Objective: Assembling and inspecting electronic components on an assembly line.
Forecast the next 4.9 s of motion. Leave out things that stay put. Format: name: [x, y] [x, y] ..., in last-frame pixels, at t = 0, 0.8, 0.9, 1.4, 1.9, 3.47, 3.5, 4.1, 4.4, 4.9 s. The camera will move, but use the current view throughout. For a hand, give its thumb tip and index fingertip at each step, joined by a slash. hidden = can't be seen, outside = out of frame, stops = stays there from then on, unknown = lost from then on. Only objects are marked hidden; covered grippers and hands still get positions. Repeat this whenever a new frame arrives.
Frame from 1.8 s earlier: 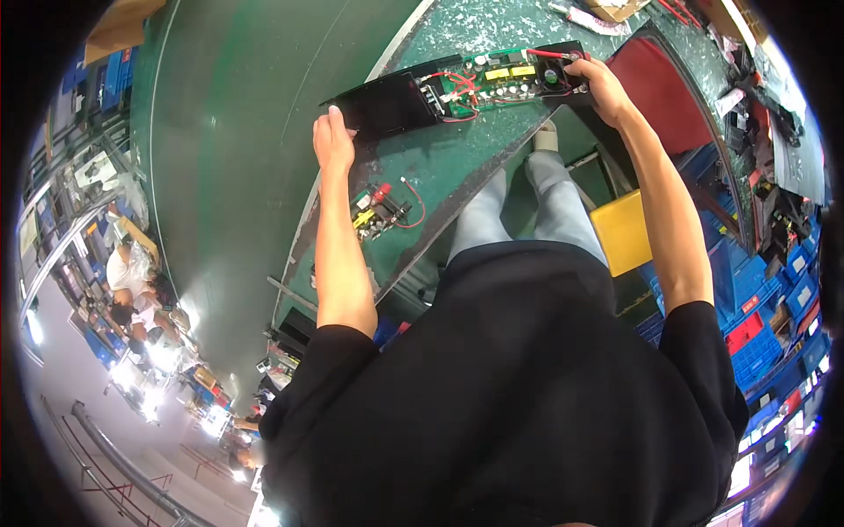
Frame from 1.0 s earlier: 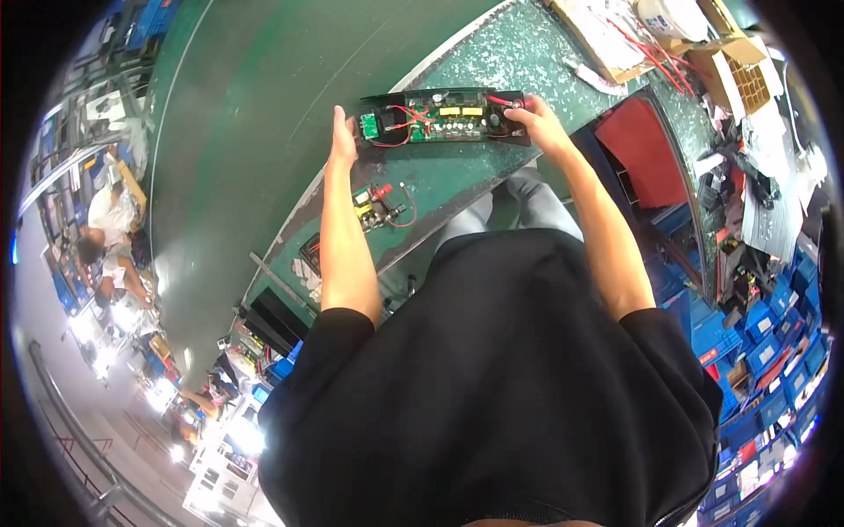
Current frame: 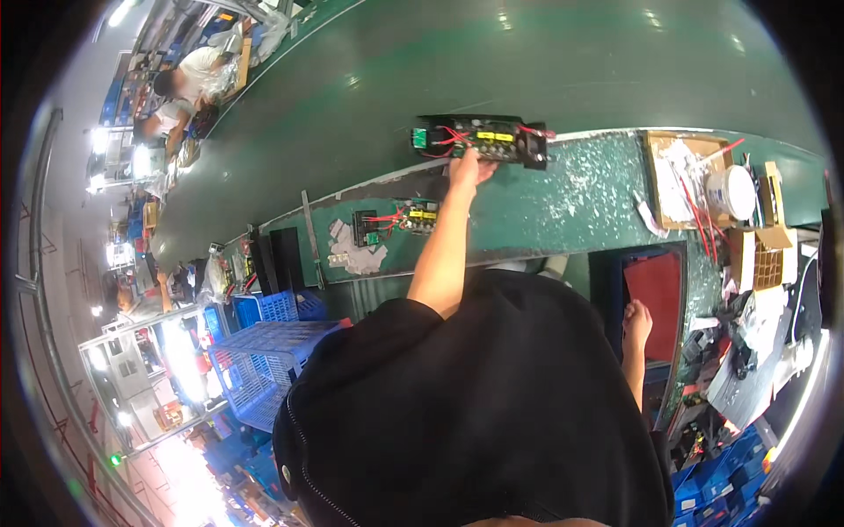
green circuit board with red wires and end panels: [481, 140] [301, 165] stops
black metal casing: [480, 133] [302, 174] stops
green circuit board with red wires and end panels: [406, 219] [406, 219] [406, 219] [406, 219] [416, 219] [482, 215] stops
left hand: [479, 147]/[490, 155] [387, 149]/[392, 146] [385, 175]/[394, 178] [393, 245]/[390, 247] [406, 285]/[408, 285] [474, 230]/[474, 199] [473, 230]/[474, 199] [467, 226]/[473, 211] [475, 230]/[474, 199] [475, 232]/[477, 201]
right hand: [639, 301]/[634, 301] [586, 382]/[585, 387] [597, 368]/[595, 374] [609, 239]/[603, 249] [457, 212]/[484, 199] [489, 229]/[477, 195] [488, 229]/[477, 196] [487, 226]/[479, 203] [491, 230]/[483, 195] [509, 233]/[507, 194]

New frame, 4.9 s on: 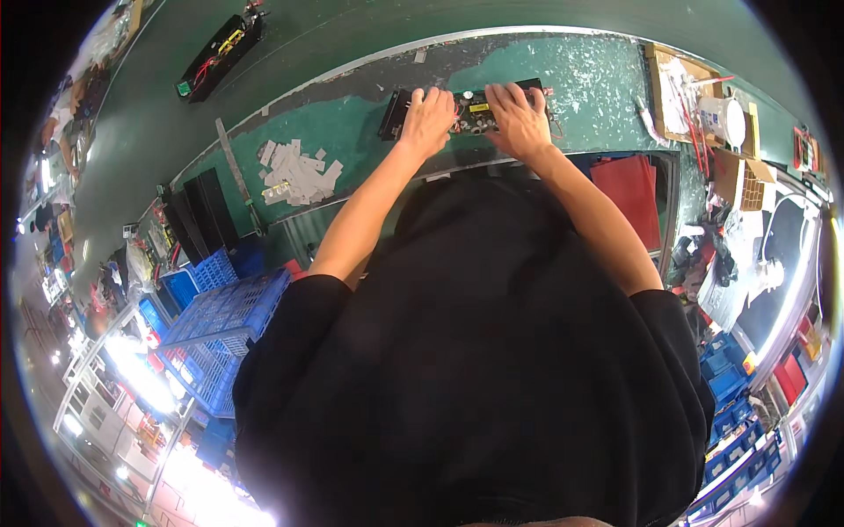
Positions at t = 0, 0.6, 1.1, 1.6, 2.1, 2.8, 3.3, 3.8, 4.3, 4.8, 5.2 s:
left hand: [446, 134]/[450, 96] [447, 130]/[458, 93] [479, 132]/[473, 83] [477, 128]/[471, 87] [480, 132]/[471, 84] [430, 121]/[426, 98] [331, 167]/[336, 162] [337, 206]/[341, 199] [382, 141]/[378, 139] [411, 143]/[404, 151] [519, 133]/[522, 143]
right hand: [493, 132]/[492, 87] [490, 133]/[483, 89] [493, 125]/[485, 95] [500, 125]/[483, 92] [506, 121]/[483, 92] [517, 107]/[505, 79] [532, 134]/[538, 89] [514, 120]/[495, 82] [538, 113]/[539, 91] [546, 136]/[554, 109] [554, 136]/[556, 132]

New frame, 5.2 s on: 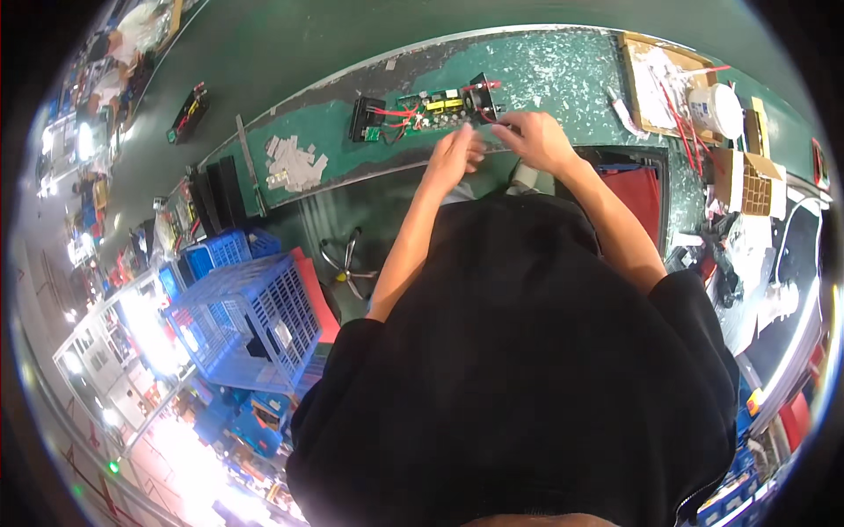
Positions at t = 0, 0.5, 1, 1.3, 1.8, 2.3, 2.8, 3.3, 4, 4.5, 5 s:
left hand: [471, 128]/[482, 140] [446, 145]/[455, 148] [425, 146]/[432, 141] [428, 139]/[433, 137] [375, 135]/[376, 134] [374, 137]/[375, 135] [373, 136]/[375, 135] [426, 136]/[436, 134] [428, 136]/[437, 139] [400, 148]/[412, 152] [390, 166]/[402, 169]
right hand: [503, 128]/[510, 126] [460, 144]/[440, 124] [444, 140]/[442, 133] [441, 138]/[444, 132] [450, 126]/[450, 123] [456, 123]/[456, 118] [453, 125]/[449, 122] [440, 134]/[429, 131] [439, 141]/[433, 132] [450, 128]/[451, 125] [453, 125]/[454, 120]

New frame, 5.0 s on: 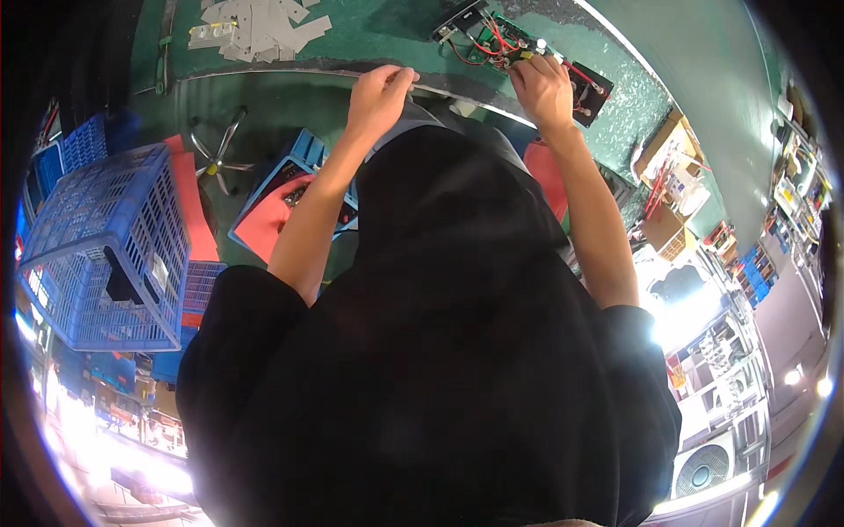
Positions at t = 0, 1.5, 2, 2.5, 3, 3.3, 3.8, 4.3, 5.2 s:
white glue tube with red print: [636, 155] [636, 155] [626, 136] [640, 154] [626, 164] [629, 140] [565, 85] [556, 80] [551, 85]
left hand: [412, 71]/[414, 78] [376, 78]/[377, 78] [575, 100]/[564, 89] [637, 161]/[624, 150] [624, 139]/[616, 141] [565, 117]/[559, 101] [495, 119]/[508, 94] stops
right hand: [514, 70]/[520, 67] [581, 127]/[591, 122] [628, 140]/[622, 143] [643, 160]/[625, 156] [623, 167]/[646, 149] [625, 135]/[622, 124] [558, 89]/[562, 73] [545, 81]/[550, 68] [539, 85]/[549, 71]

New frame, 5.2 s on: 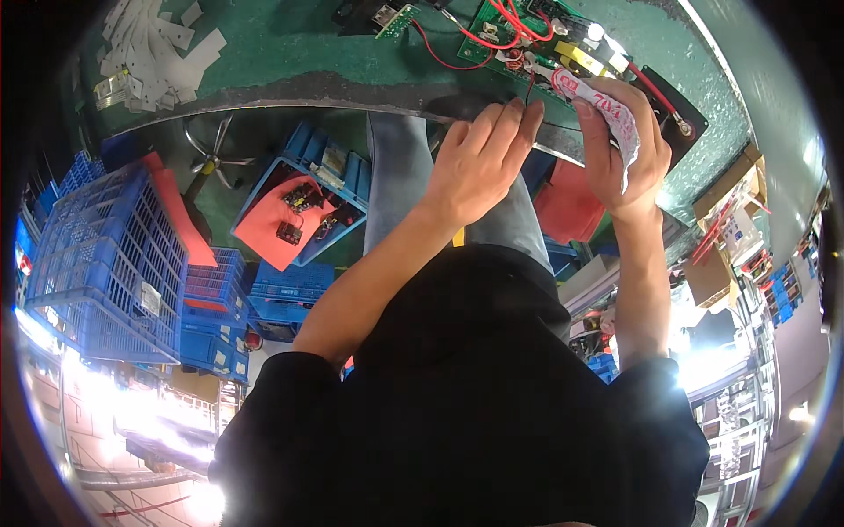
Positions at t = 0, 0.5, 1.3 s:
white glue tube with red print: [604, 107] [602, 108] [738, 191]
left hand: [511, 146]/[539, 108] [509, 144]/[536, 107] [545, 152]/[574, 109]
right hand: [584, 101]/[604, 82] [586, 96]/[597, 82] [730, 177]/[723, 163]

